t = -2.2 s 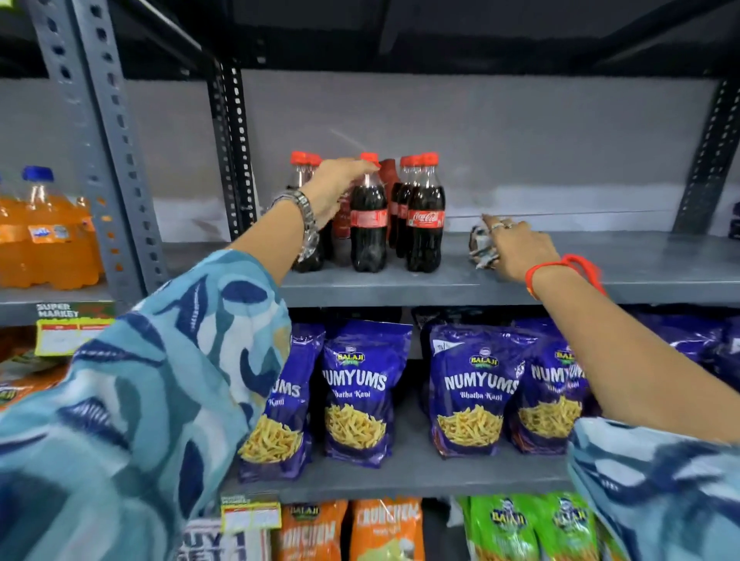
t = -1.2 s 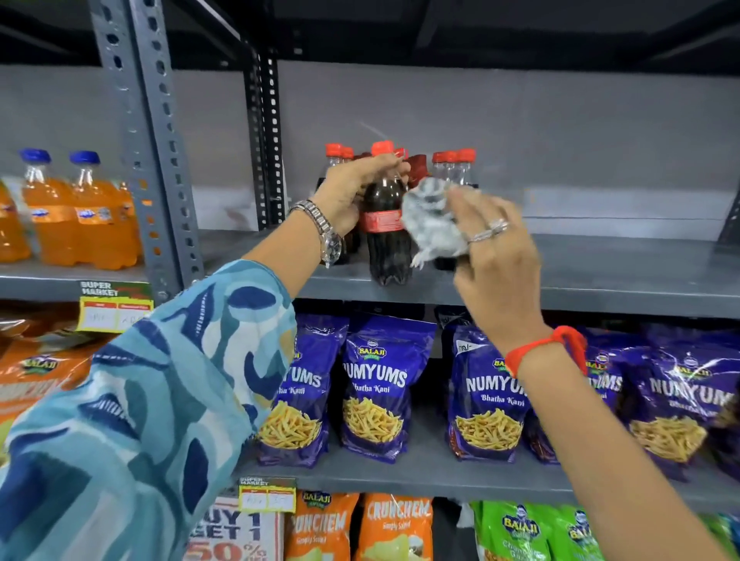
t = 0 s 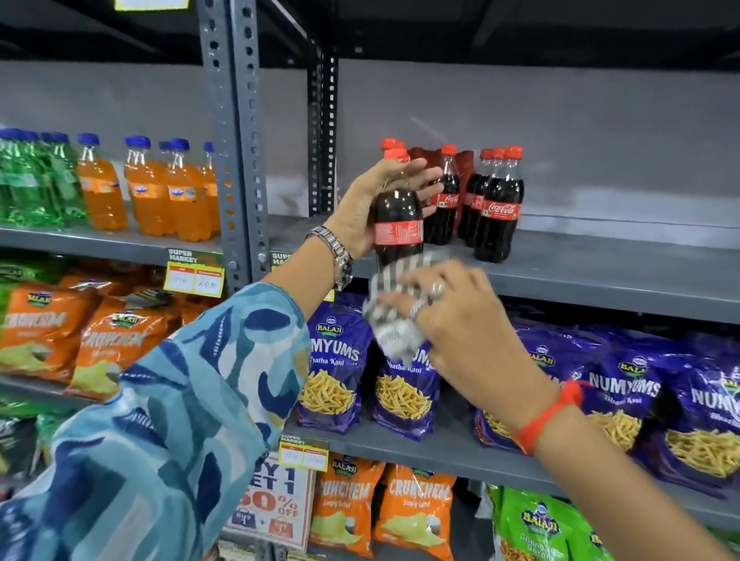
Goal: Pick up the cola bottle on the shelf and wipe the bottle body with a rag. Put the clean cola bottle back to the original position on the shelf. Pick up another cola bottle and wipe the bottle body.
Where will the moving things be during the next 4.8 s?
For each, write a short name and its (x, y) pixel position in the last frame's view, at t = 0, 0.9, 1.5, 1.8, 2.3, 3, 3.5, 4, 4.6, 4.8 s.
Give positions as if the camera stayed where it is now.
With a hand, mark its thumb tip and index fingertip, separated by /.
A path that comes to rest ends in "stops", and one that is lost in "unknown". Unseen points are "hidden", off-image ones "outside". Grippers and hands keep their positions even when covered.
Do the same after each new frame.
small Coca-Cola bottle with red cap: (398, 226) (399, 239) (427, 189) (447, 203) (445, 201) (442, 200) stops
small Coca-Cola bottle with red cap: (397, 185) (397, 185) (397, 185) (397, 185) (397, 185) (397, 185) (397, 185) (399, 190) (359, 234) (338, 231)
grey and white checked rag: (399, 303) (399, 347) (479, 259) (500, 243) (495, 252) (487, 255) (466, 246) (448, 247) (382, 230) (357, 292)
left hand: (411, 167)/(427, 170) (419, 179)/(430, 181) (448, 136)/(458, 141) (461, 156)/(465, 159) (457, 153)/(464, 162) (456, 159)/(456, 163) (417, 114)/(406, 95) (410, 154)/(405, 151) (376, 169)/(385, 182) (352, 167)/(359, 179)
right hand: (430, 327)/(385, 294) (428, 360)/(403, 335) (518, 267)/(468, 233) (540, 257)/(492, 218) (533, 264)/(499, 238) (524, 265)/(482, 227) (501, 256)/(462, 217) (481, 257)/(445, 221) (423, 260)/(390, 199) (389, 326)/(353, 274)

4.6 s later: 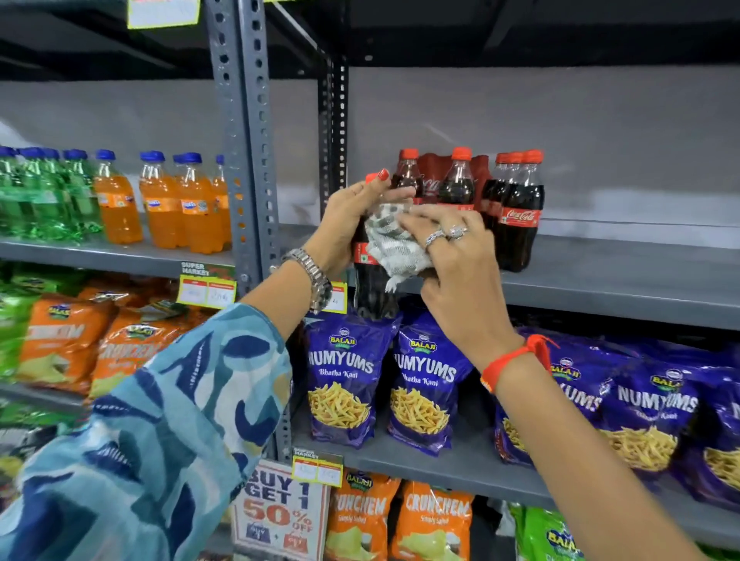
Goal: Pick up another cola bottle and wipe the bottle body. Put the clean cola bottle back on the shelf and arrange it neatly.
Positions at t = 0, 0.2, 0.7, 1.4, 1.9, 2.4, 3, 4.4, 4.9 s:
small Coca-Cola bottle with red cap: (373, 251) (355, 247) (345, 262) (357, 260) (368, 258) (359, 269) (381, 255) (402, 205) (402, 205)
grey and white checked rag: (397, 243) (372, 307) (343, 401) (379, 272) (381, 289) (352, 342) (366, 300) (437, 251) (439, 256)
left hand: (389, 178)/(399, 191) (364, 176)/(371, 189) (361, 182)/(358, 189) (370, 182)/(388, 196) (385, 196)/(388, 202) (388, 213)/(358, 209) (403, 208)/(380, 204) (413, 151)/(418, 152) (413, 150)/(419, 151)
right hand: (440, 272)/(404, 209) (405, 341)/(367, 287) (373, 397)/(354, 385) (418, 293)/(380, 233) (416, 301)/(379, 246) (386, 355)/(354, 328) (387, 329)/(371, 300) (465, 253)/(447, 231) (464, 255)/(448, 234)

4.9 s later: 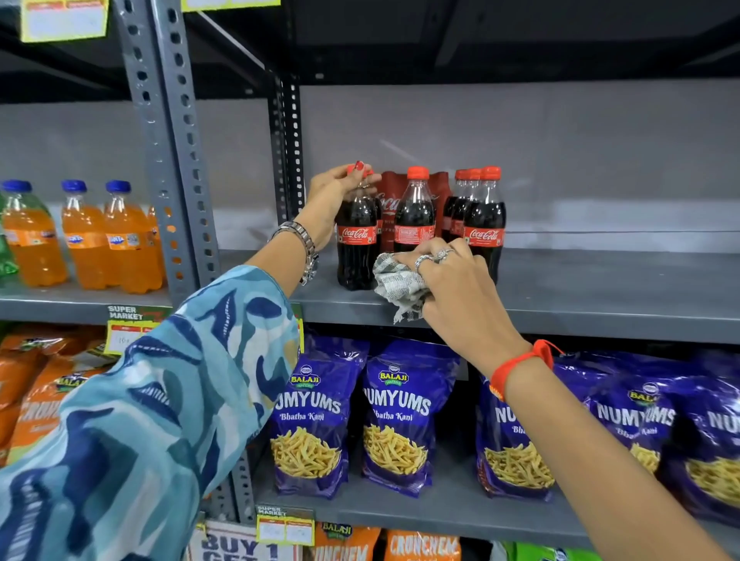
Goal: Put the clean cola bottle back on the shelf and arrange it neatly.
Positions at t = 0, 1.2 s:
grey and white checked rag: (399, 286) (552, 247)
left hand: (365, 171)/(372, 171) (403, 204)/(378, 148)
right hand: (426, 284)/(408, 261) (597, 260)/(577, 244)

